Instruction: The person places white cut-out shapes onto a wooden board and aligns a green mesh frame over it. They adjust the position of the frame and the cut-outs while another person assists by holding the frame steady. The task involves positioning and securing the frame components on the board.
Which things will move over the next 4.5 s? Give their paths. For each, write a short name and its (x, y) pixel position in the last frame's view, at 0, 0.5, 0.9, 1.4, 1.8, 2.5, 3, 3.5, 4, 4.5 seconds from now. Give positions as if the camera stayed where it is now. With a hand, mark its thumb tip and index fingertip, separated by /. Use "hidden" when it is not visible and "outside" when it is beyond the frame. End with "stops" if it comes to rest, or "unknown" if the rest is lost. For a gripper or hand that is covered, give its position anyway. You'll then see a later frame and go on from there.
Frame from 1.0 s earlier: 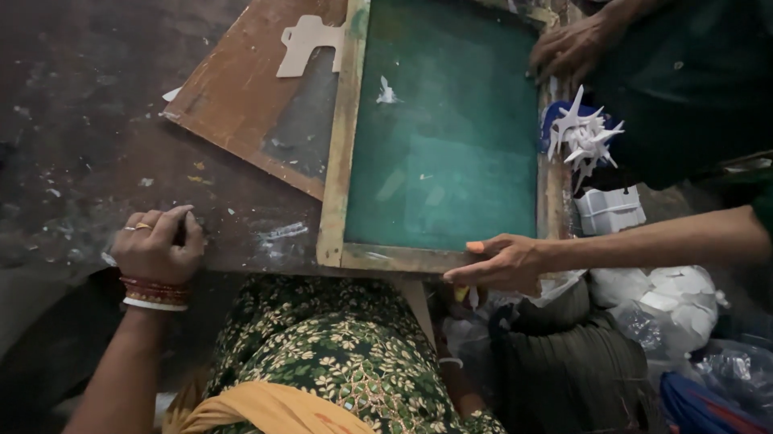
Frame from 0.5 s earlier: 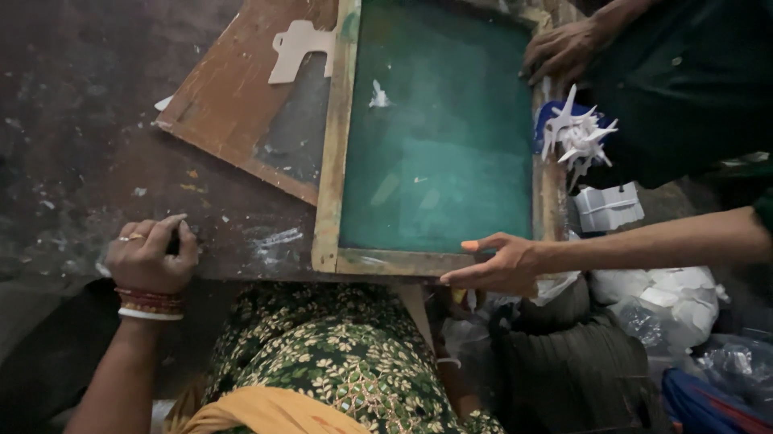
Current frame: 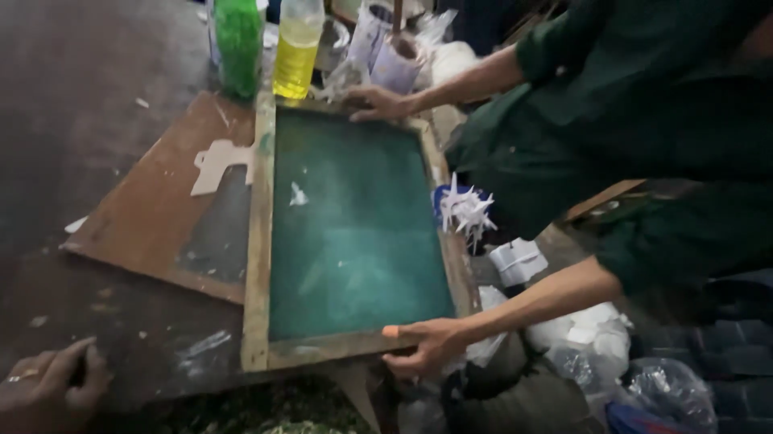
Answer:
flat white cut-out card: (222, 160) (222, 160) (222, 160) (223, 152) (235, 170) (244, 178) stops
left hand: (93, 368)/(99, 356) (91, 351)/(85, 348) (96, 349)/(92, 342) (95, 340)/(98, 335) (92, 342)/(96, 335) (91, 344)/(94, 336) (90, 345)/(94, 338) (87, 344)/(91, 337) (90, 340)/(92, 336) (91, 338)/(91, 332)
right hand: (394, 332)/(388, 354) (391, 336)/(388, 355) (398, 337)/(383, 357) (407, 313)/(393, 347) (408, 316)/(394, 345) (400, 311)/(394, 348) (405, 321)/(398, 343) (408, 330)/(399, 348) (402, 323)/(396, 345) (408, 331)/(398, 356)

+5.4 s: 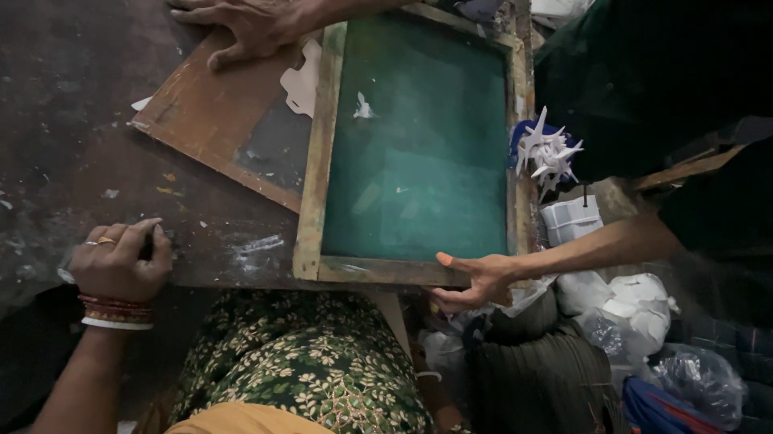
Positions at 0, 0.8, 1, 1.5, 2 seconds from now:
right hand: (443, 261)/(434, 286) (450, 276)/(438, 289) (452, 274)/(441, 286) (449, 261)/(433, 280) (444, 248)/(424, 271)

